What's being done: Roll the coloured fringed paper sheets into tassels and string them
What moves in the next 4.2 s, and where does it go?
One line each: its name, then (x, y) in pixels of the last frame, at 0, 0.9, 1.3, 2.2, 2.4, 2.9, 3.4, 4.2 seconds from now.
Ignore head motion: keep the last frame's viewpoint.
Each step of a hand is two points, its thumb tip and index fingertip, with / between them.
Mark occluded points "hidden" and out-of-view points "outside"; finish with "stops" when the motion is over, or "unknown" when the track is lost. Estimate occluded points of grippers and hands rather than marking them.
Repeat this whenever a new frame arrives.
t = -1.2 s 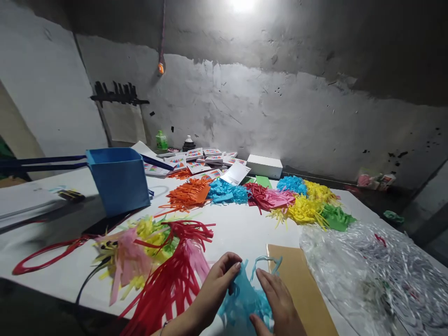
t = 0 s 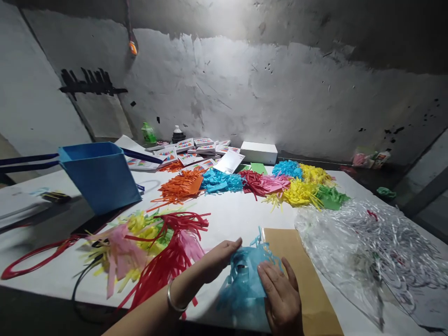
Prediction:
light blue fringed paper sheet: (250, 278) (253, 278) (255, 277) (256, 271) (254, 275) (253, 279) (252, 279) (254, 285)
left hand: (243, 236)/(240, 262) (216, 266)/(221, 249) (242, 290)/(249, 298) (249, 275)/(252, 260) (247, 282)/(250, 287) (242, 269)/(239, 276) (241, 278)/(247, 276) (242, 279)/(242, 281)
right hand: (273, 289)/(257, 270) (270, 297)/(255, 282) (274, 301)/(262, 286) (264, 283)/(257, 282) (259, 288)/(253, 280) (266, 273)/(266, 280) (257, 280)/(254, 287) (267, 280)/(264, 285)

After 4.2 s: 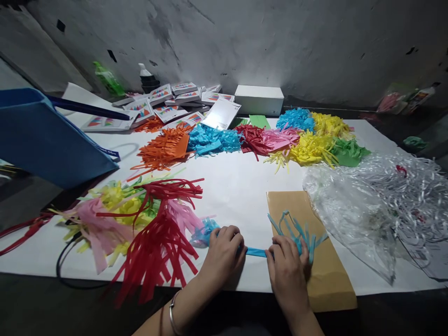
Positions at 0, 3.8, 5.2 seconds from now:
light blue fringed paper sheet: (255, 252) hidden outside
left hand: (242, 245)/(243, 247) (339, 202)/(337, 195) (341, 317)/(321, 284)

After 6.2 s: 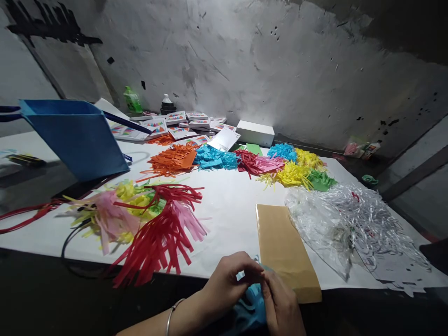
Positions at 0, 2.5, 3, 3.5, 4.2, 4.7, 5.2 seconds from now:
light blue fringed paper sheet: (252, 303) (182, 212) stops
stack of blue fringed paper sheets: (216, 159) (215, 157) (218, 157) (242, 246) (245, 253) stops
left hand: (257, 278)/(264, 275) (221, 158)/(218, 155) (215, 129)/(213, 136) (243, 211)/(236, 220) (238, 232)/(240, 220) stops

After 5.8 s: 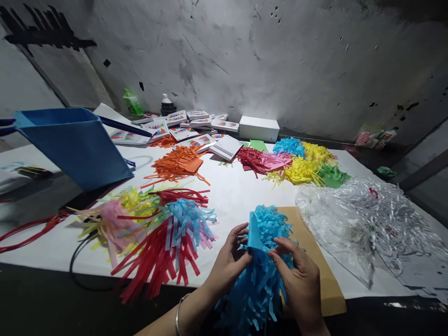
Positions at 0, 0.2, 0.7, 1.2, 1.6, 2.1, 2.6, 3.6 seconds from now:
stack of blue fringed paper sheets: (260, 263) (260, 263) (260, 258) (262, 257) (264, 257) (263, 253) (259, 259) (260, 257)
left hand: (255, 251)/(250, 226) (254, 250)/(253, 231) (246, 241)/(242, 224) unknown
right hand: (272, 251)/(275, 241) (275, 250)/(275, 240) (383, 254)/(377, 248) unknown

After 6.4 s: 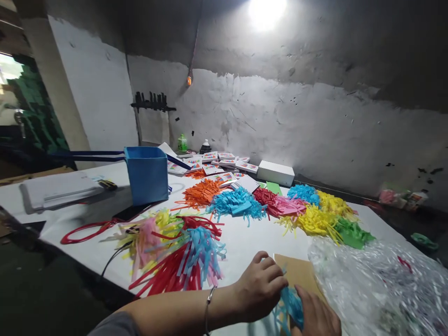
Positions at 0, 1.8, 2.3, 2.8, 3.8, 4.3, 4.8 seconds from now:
light blue fringed paper sheet: (288, 306) outside (256, 330) (253, 309) (253, 296) (256, 293) (244, 292)
left hand: (282, 292)/(286, 290) (267, 298)/(265, 332) unknown
right hand: (298, 309)/(292, 289) outside unknown

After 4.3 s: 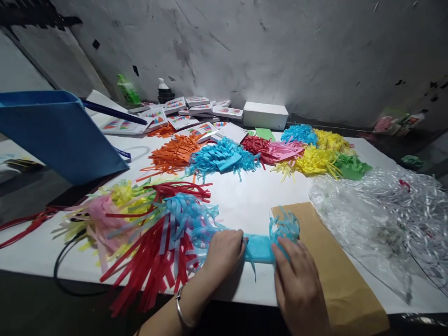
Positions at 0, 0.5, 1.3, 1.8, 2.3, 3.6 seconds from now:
light blue fringed paper sheet: (258, 248) (244, 248) (250, 269) (256, 268) (252, 290) (257, 298)
left hand: (242, 238)/(240, 244) (214, 221)/(216, 224) (238, 263)/(240, 273) (243, 258)/(239, 263) (248, 303)/(247, 294) (242, 291)/(243, 298)
right hand: (286, 264)/(275, 246) (268, 260)/(256, 251) (269, 271)/(260, 269) (271, 270)/(263, 258) (262, 305)/(256, 293) (274, 297)/(272, 303)

